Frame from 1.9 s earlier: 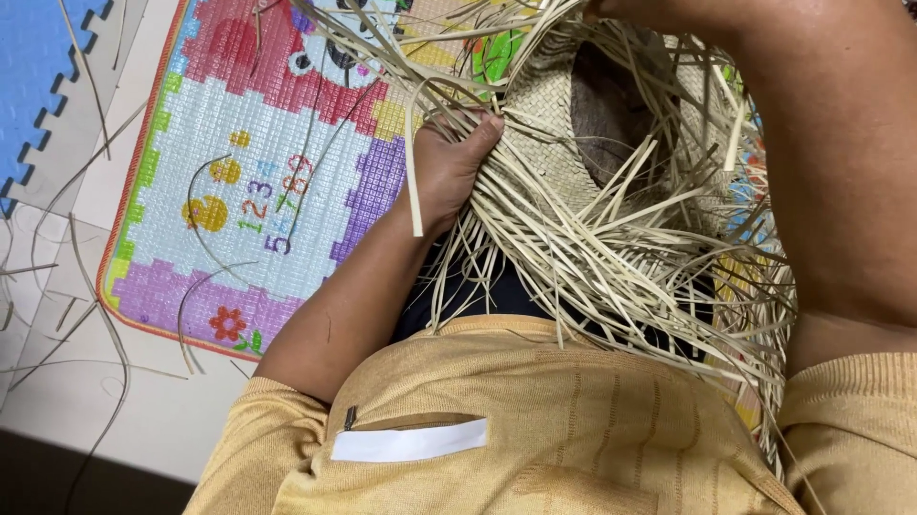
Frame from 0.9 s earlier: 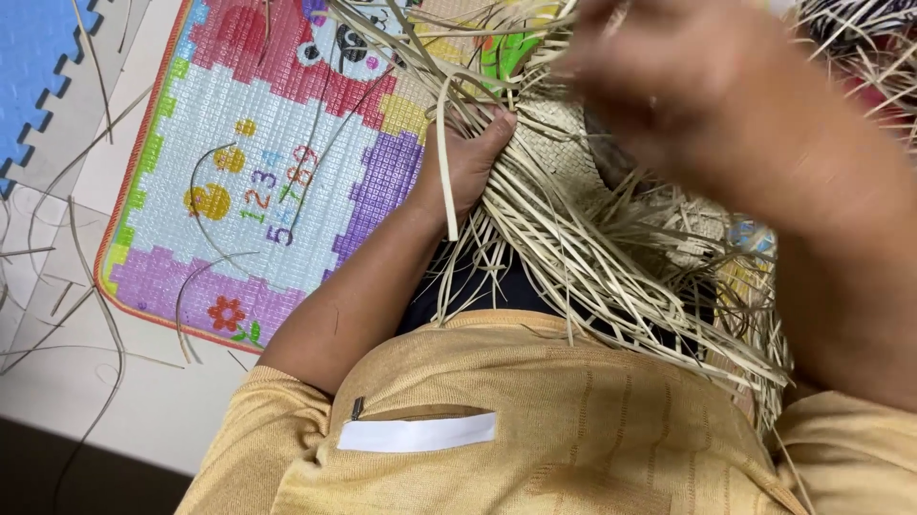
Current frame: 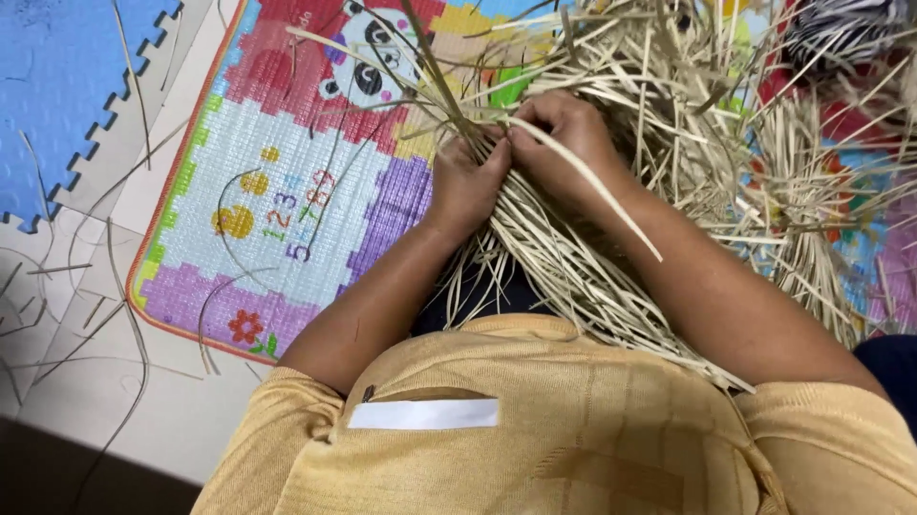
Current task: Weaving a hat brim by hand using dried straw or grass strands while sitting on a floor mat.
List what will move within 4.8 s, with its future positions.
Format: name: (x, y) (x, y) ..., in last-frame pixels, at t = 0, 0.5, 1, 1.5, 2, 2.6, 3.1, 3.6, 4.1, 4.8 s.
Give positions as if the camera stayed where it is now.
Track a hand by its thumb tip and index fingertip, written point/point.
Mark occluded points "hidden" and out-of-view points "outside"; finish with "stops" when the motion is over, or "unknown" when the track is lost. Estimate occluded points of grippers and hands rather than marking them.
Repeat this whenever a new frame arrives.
partly woven straw hat: (623, 157) (612, 165) (608, 169) (598, 185) (601, 184) (602, 180) (595, 182) (599, 178) stops
left hand: (508, 147)/(506, 150) (501, 151)/(499, 141) (501, 154)/(497, 156) (494, 167)/(487, 166) (488, 160)/(485, 152) (491, 160)/(468, 145) (491, 159)/(490, 152) (487, 161)/(491, 153) (490, 156)/(493, 150) (492, 151)/(474, 146)
right hand: (518, 133)/(522, 136) (489, 170)/(494, 177) (428, 283)/(426, 275) (515, 149)/(506, 153) (537, 137)/(540, 128) (540, 126)/(553, 139) (546, 158)/(531, 123) (533, 141)/(501, 137) (512, 145)/(502, 139) (528, 163)/(504, 157)

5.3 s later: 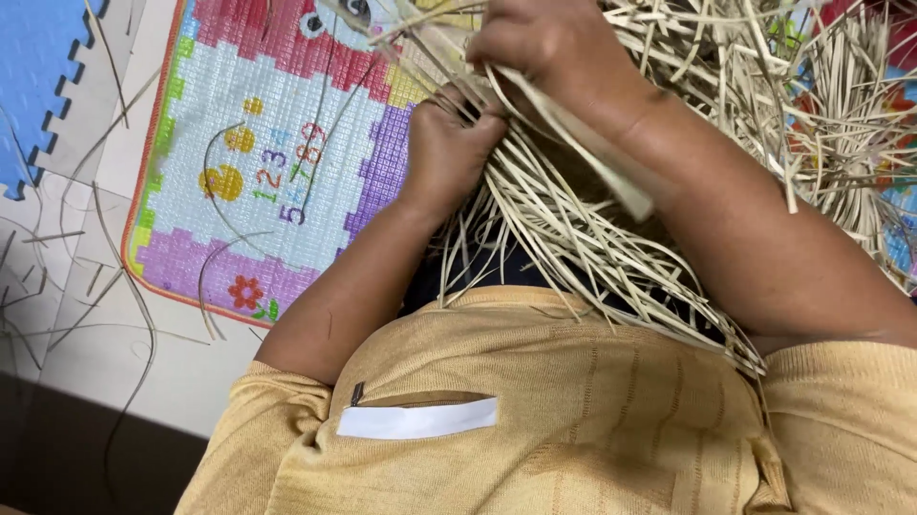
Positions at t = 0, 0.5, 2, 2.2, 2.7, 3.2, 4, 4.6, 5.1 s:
partly woven straw hat: (628, 129) (631, 131) (635, 133) (637, 138) (617, 114) stops
left hand: (502, 102)/(496, 111) (500, 102)/(505, 99) (505, 89)/(487, 95) (496, 99)/(493, 104) (497, 60)/(495, 75) (453, 56)/(456, 84) (474, 131)/(481, 144) stops
right hand: (486, 71)/(477, 65) (522, 73)/(509, 79) (523, 82)/(506, 82) (475, 43)/(470, 44) (548, 160)/(536, 182) (573, 181)/(566, 178) (539, 118)/(533, 114) (509, 110)/(483, 110) (505, 142)/(501, 152)

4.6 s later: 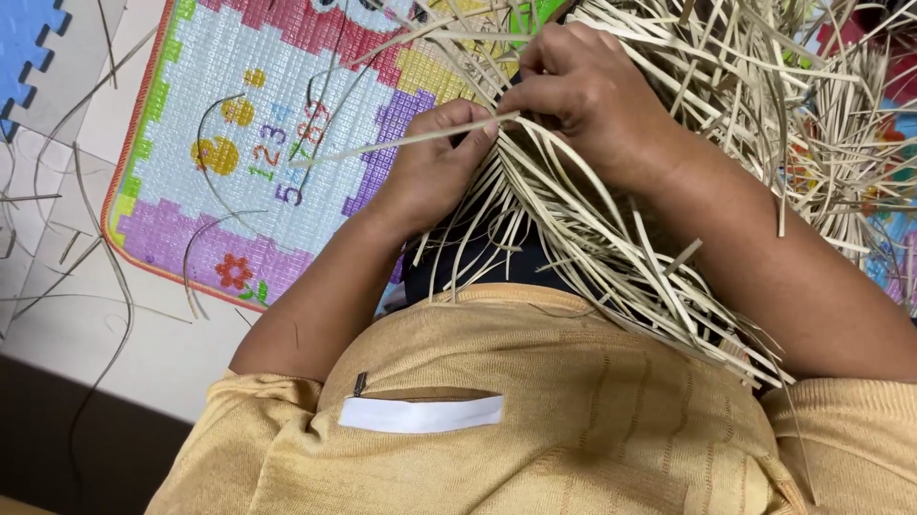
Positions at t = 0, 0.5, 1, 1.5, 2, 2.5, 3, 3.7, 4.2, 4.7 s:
left hand: (492, 130)/(499, 142) (491, 131)/(499, 136) (489, 131)/(490, 134) (494, 123)/(497, 137) (490, 129)/(492, 116) (491, 129)/(498, 130) (494, 126)/(500, 105) (499, 111)/(503, 109) (494, 128)/(497, 106) (517, 71)/(513, 98)
right hand: (525, 108)/(500, 105) (519, 140)/(515, 149) (484, 83)/(480, 99) (514, 119)/(513, 117) (498, 97)/(493, 93) (521, 117)/(517, 116) (506, 82)/(500, 80) (523, 109)/(512, 111) (505, 79)/(526, 114) (575, 220)/(553, 223)

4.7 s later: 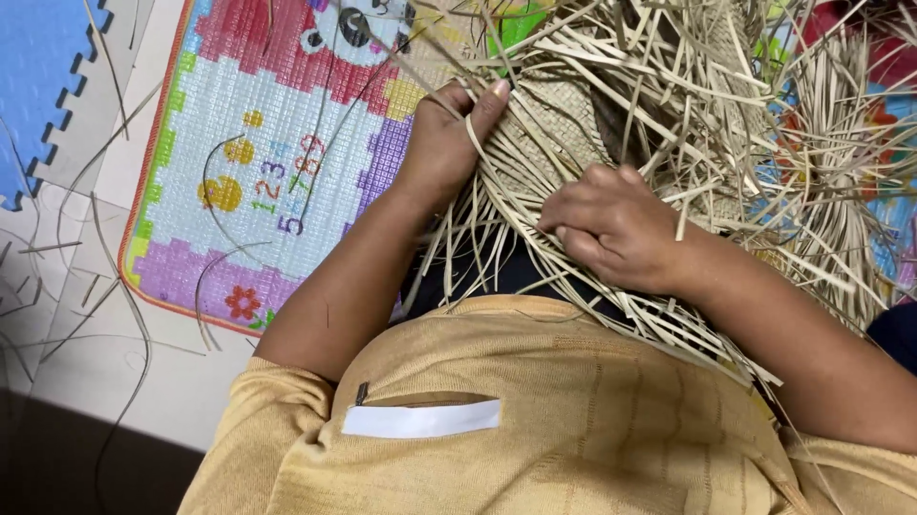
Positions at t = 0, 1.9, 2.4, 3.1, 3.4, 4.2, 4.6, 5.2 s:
left hand: (498, 90)/(498, 115) (507, 101)/(502, 107) (521, 106)/(515, 117) (516, 117)/(514, 125) (516, 115)/(509, 125) (517, 93)/(504, 126) (514, 109)/(498, 128) (518, 104)/(510, 115)

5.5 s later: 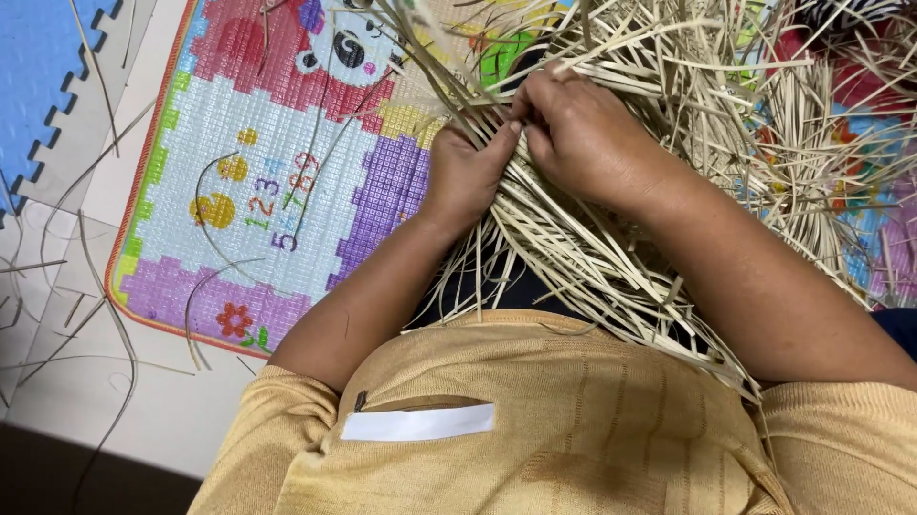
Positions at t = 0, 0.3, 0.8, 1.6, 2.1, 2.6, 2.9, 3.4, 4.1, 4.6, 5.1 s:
partly woven straw hat: (616, 150) (616, 149) (612, 147) (612, 152) (611, 156) (614, 153) (611, 149) (601, 147) (596, 145) (607, 144) (607, 144)
left hand: (511, 135)/(513, 137) (512, 125)/(510, 140) (488, 106)/(476, 154) (482, 168)/(470, 180) (485, 140)/(472, 156) (491, 140)/(442, 139) (495, 130)/(457, 127) (499, 113)/(499, 114) (500, 109)/(504, 108) (479, 128)/(481, 123) (480, 175)/(473, 179)
right hand: (534, 129)/(531, 117) (530, 137)/(537, 132) (448, 256)/(428, 235) (454, 251)/(427, 253) (543, 134)/(543, 121) (547, 146)/(545, 129) (539, 127)/(531, 121) (512, 146)/(499, 131) (516, 124)/(504, 124) (467, 229)/(446, 213) (460, 235)/(444, 224)

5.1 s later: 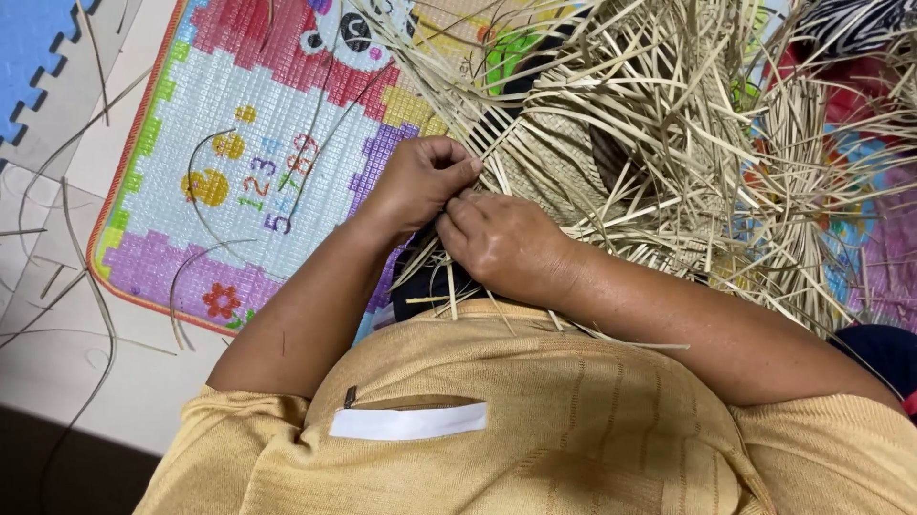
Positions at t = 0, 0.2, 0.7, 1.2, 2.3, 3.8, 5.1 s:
right hand: (460, 228)/(444, 216) (463, 223)/(445, 212) (553, 122)/(551, 102) (559, 124)/(517, 100) (506, 167)/(504, 159) (502, 168)/(496, 160) (489, 125)/(481, 122)

